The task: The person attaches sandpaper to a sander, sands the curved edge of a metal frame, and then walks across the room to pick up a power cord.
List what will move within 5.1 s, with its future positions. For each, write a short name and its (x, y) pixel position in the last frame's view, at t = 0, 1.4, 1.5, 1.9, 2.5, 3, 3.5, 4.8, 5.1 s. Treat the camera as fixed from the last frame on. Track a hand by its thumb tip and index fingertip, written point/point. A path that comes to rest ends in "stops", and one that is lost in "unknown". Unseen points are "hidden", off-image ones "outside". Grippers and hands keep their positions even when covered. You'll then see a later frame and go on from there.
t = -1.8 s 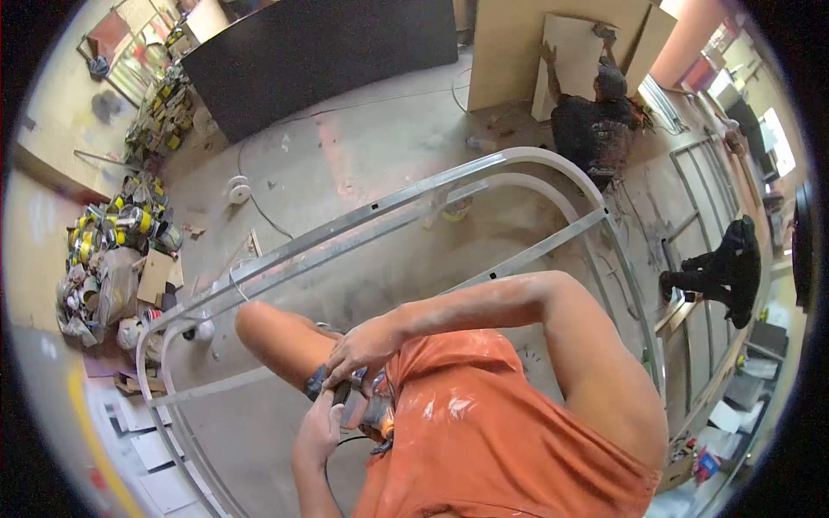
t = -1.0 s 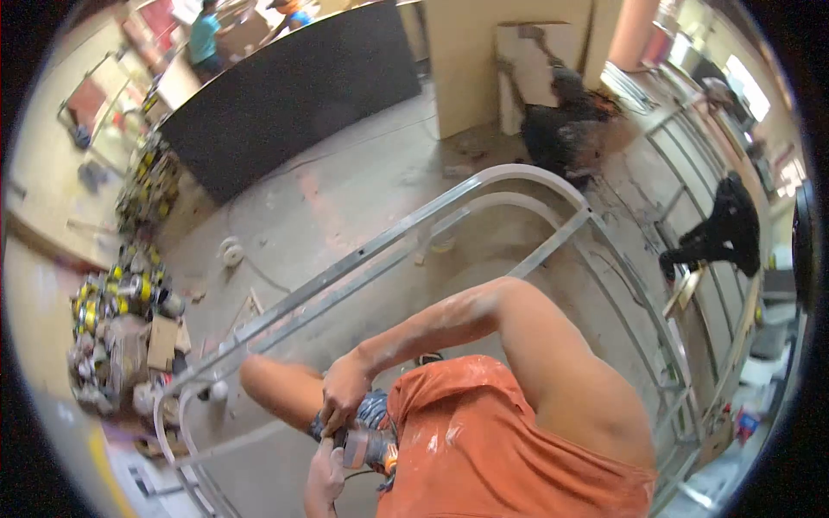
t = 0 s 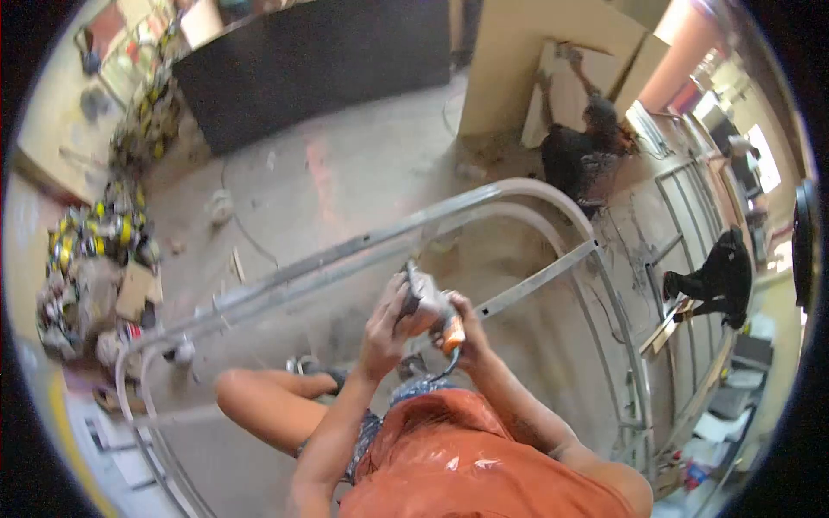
electric palm sander: (429, 308) (413, 202) (409, 206) (415, 215) (403, 224) (401, 228) (406, 226) (406, 223) (424, 207)
left hand: (410, 312)/(406, 282) (323, 270)/(317, 248) stops
right hand: (456, 289)/(435, 300) (413, 199)/(422, 182) (409, 202)/(416, 186) (417, 213)/(420, 196) (409, 225)/(405, 206) (407, 231)/(401, 212) (412, 229)/(405, 209) (410, 223)/(405, 205) (424, 207)/(429, 187)

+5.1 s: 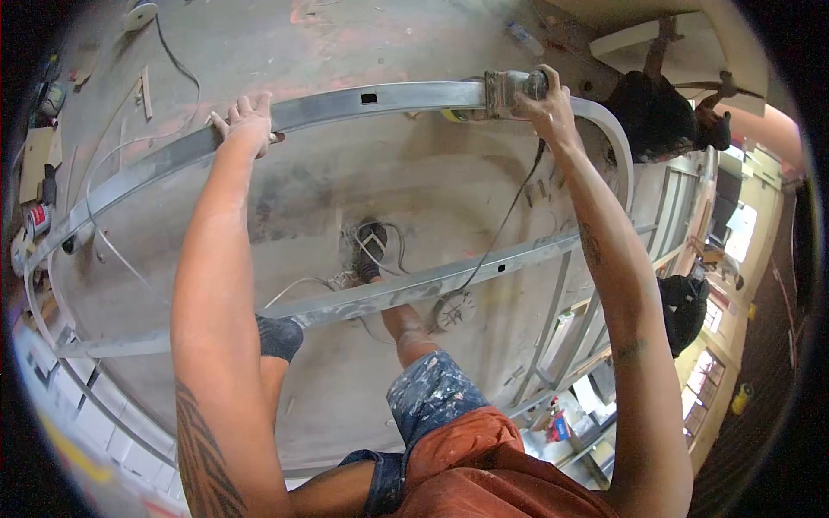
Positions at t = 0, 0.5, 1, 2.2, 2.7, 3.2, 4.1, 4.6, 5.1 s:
electric palm sander: (513, 91) (503, 77) (492, 81) (504, 105) (509, 100) (508, 100) (504, 98) (528, 86) (477, 77)
right hand: (516, 93)/(537, 66) (507, 74)/(535, 49) (498, 79)/(521, 53) (510, 106)/(533, 78) (515, 99)/(536, 70) (514, 99)/(538, 71) (511, 98)/(532, 70) (532, 83)/(560, 65) (475, 79)/(497, 49)

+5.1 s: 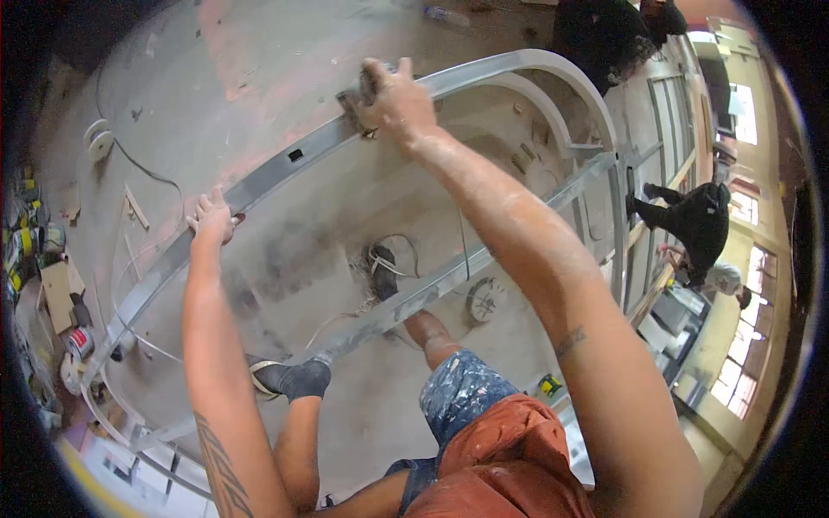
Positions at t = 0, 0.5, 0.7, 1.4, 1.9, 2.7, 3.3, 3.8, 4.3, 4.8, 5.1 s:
electric palm sander: (364, 97) (368, 105) (415, 85) (406, 77) (370, 96) (414, 76) (329, 132) (445, 76) (267, 177) (173, 249) (231, 225)
left hand: (237, 217)/(216, 183) (237, 216)/(220, 184) (237, 217)/(218, 184) (238, 218)/(218, 183) (238, 216)/(220, 184) (239, 216)/(218, 184) (234, 217)/(212, 187) (366, 335)/(345, 323) (366, 333)/(341, 322) (369, 330)/(346, 317) (368, 327)/(344, 316)
right hand: (362, 99)/(369, 61) (360, 108)/(366, 74) (413, 82)/(426, 50) (402, 75)/(418, 42) (365, 95)/(372, 62) (414, 66)/(436, 39) (329, 135)/(320, 100) (440, 59)/(470, 39) (259, 176)/(261, 128) (175, 259)/(152, 237) (225, 232)/(215, 196)

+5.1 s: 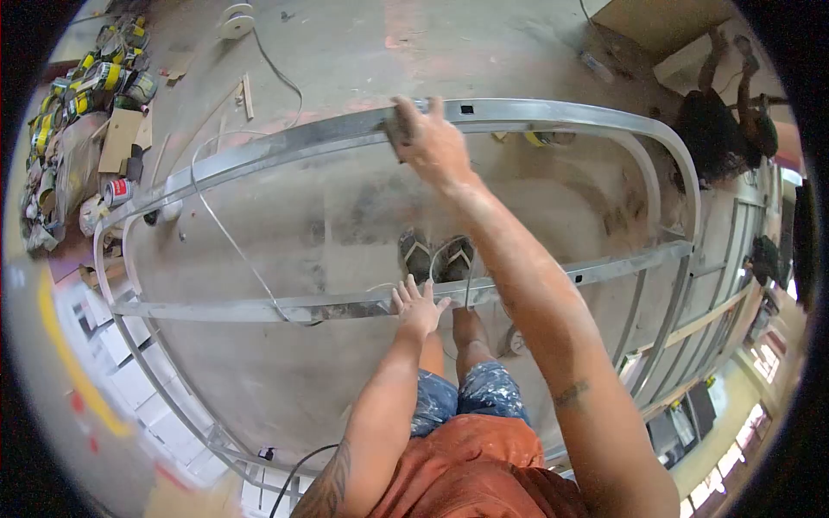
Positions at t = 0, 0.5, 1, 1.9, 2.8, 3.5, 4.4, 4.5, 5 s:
electric palm sander: (404, 127) (576, 113) (648, 117) (687, 124) (676, 120) (673, 119) (680, 125) (686, 132) (689, 142)
left hand: (447, 296)/(426, 276) (447, 296)/(426, 275) (452, 297)/(426, 277) (590, 128)/(573, 88) (591, 134)/(577, 97) (598, 133)/(579, 100) (593, 132)/(574, 96) (596, 133)/(576, 99) (603, 120)/(579, 100)
right hand: (395, 129)/(402, 95) (577, 113)/(601, 92) (650, 113)/(667, 99) (687, 122)/(696, 112) (677, 120)/(687, 105) (674, 119)/(682, 103) (680, 125)/(688, 110) (686, 132)/(696, 119) (691, 139)/(701, 132)

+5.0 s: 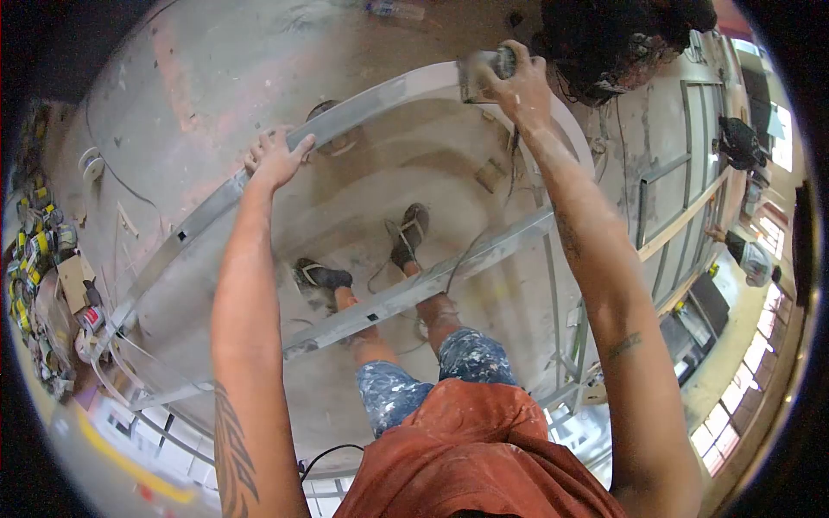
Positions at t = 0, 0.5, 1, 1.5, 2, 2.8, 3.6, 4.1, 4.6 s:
electric palm sander: (484, 73) (476, 86) (475, 88) (464, 95) (417, 91) (422, 68) (434, 60) (572, 100) (557, 67)
right hand: (484, 67)/(508, 40) (481, 86)/(489, 53) (483, 93)/(484, 55) (472, 106)/(469, 68) (426, 98)/(417, 57) (426, 65)/(436, 29) (433, 59)/(445, 26) (578, 92)/(604, 81) (562, 55)/(589, 47)

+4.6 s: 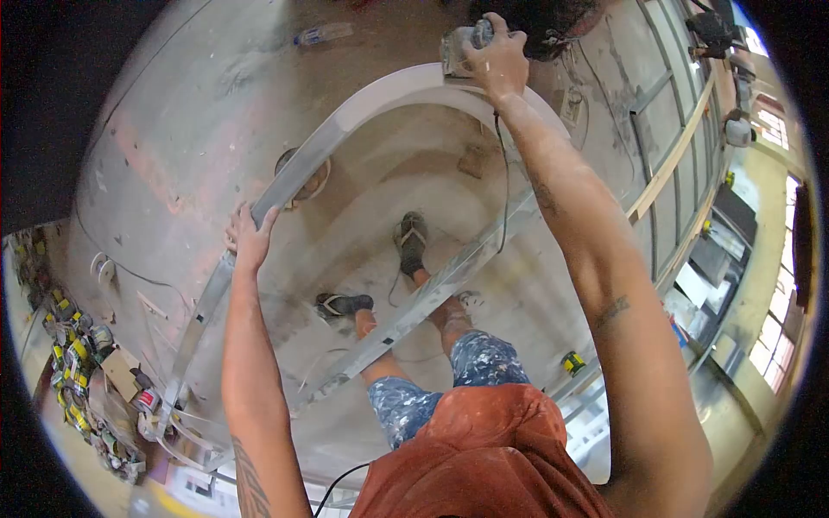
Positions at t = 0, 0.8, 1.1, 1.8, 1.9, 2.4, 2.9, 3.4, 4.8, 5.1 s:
electric palm sander: (465, 49) (493, 57) (458, 53) (536, 96) (544, 107) (559, 186) (553, 133) (522, 113) (461, 98) (475, 99)
right hand: (464, 35)/(493, 12) (494, 51)/(515, 26) (458, 42)/(478, 16) (543, 90)/(561, 65) (564, 107)/(558, 100) (580, 195)/(563, 190) (568, 135)/(577, 102) (534, 128)/(524, 91) (490, 111)/(454, 79) (502, 112)/(471, 77)

